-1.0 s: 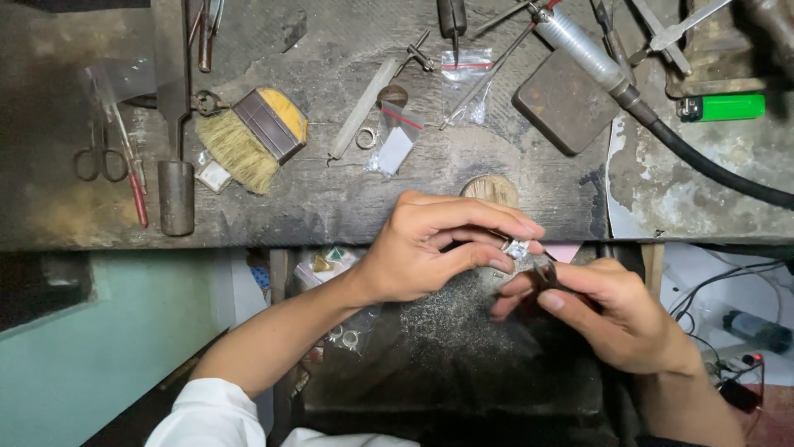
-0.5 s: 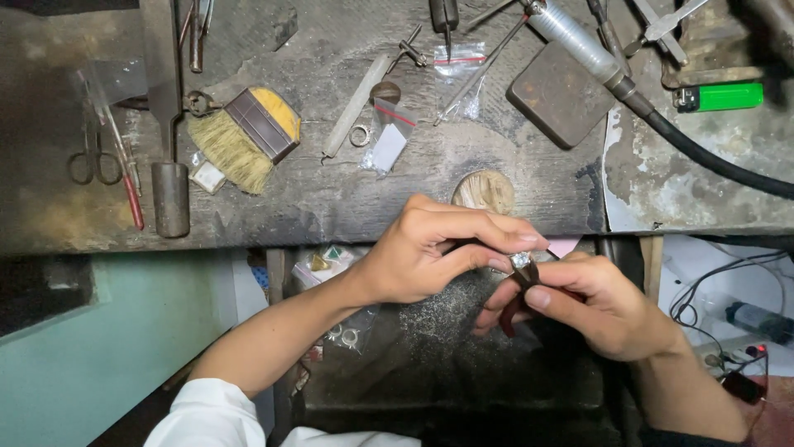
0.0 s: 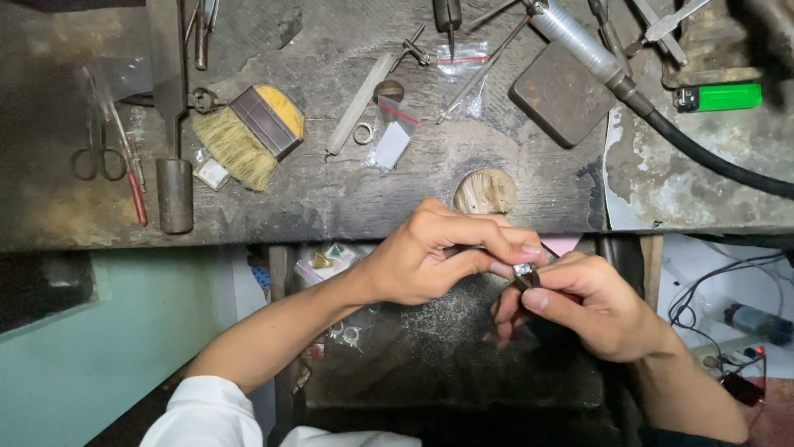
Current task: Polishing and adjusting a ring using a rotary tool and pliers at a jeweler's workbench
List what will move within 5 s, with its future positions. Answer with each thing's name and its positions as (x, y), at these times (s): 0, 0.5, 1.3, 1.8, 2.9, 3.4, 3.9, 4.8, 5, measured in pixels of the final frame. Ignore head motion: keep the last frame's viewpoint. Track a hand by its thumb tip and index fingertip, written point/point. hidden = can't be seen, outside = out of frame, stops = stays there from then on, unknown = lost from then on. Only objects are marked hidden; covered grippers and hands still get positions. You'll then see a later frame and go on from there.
silver ring with gemstone: (522, 268) (521, 271) (495, 217) (492, 216) (511, 233) (510, 240) (514, 241) (521, 221) (514, 204)
red-handled pliers: (526, 288) (528, 290) (527, 264) (525, 261) (519, 263) (519, 265) (519, 266) (583, 230) (584, 229)
left hand: (509, 264)/(523, 262) (510, 270)/(518, 265) (505, 230)/(506, 207) (508, 233)/(499, 209) (504, 232)/(521, 223) (506, 237)/(521, 234) (509, 239)/(527, 229) (508, 215)/(524, 205) (504, 212)/(518, 182)
right hand: (524, 296)/(505, 323) (525, 298)/(514, 331) (525, 273)/(494, 285) (520, 268)/(494, 281) (519, 271)/(486, 282) (515, 276)/(496, 298) (513, 277)/(489, 307) (515, 228)/(543, 193) (519, 216)/(535, 200)

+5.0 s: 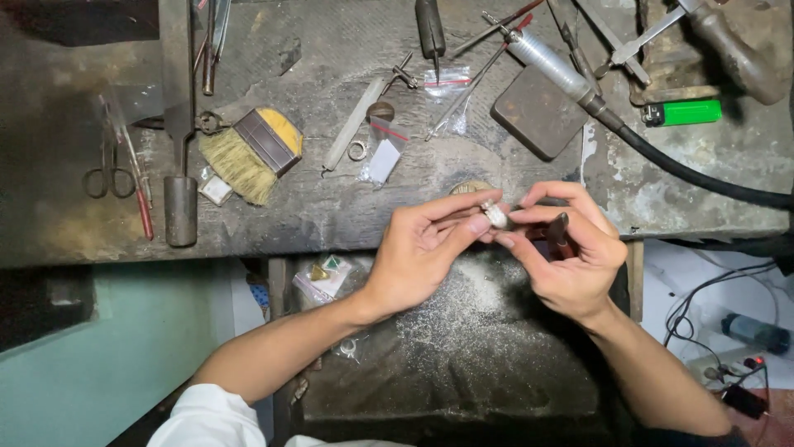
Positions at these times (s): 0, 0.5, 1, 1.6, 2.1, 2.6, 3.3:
silver ring with gemstone: (495, 216) (498, 220) (496, 222) (494, 218) (493, 221) (487, 223) (448, 221)
red-handled pliers: (560, 237) (548, 240) (547, 239) (551, 233) (553, 234) (554, 232) (576, 229)
left hand: (486, 223)/(498, 196) (483, 219)/(503, 192) (482, 221)/(500, 202) (480, 213)/(501, 187) (477, 214)/(503, 194) (494, 237)/(502, 183) (459, 230)/(468, 208)
right hand: (500, 226)/(514, 211) (493, 228)/(505, 225) (491, 230)/(504, 229) (494, 230)/(509, 211) (496, 236)/(514, 207) (499, 233)/(518, 203) (518, 220)/(539, 192)

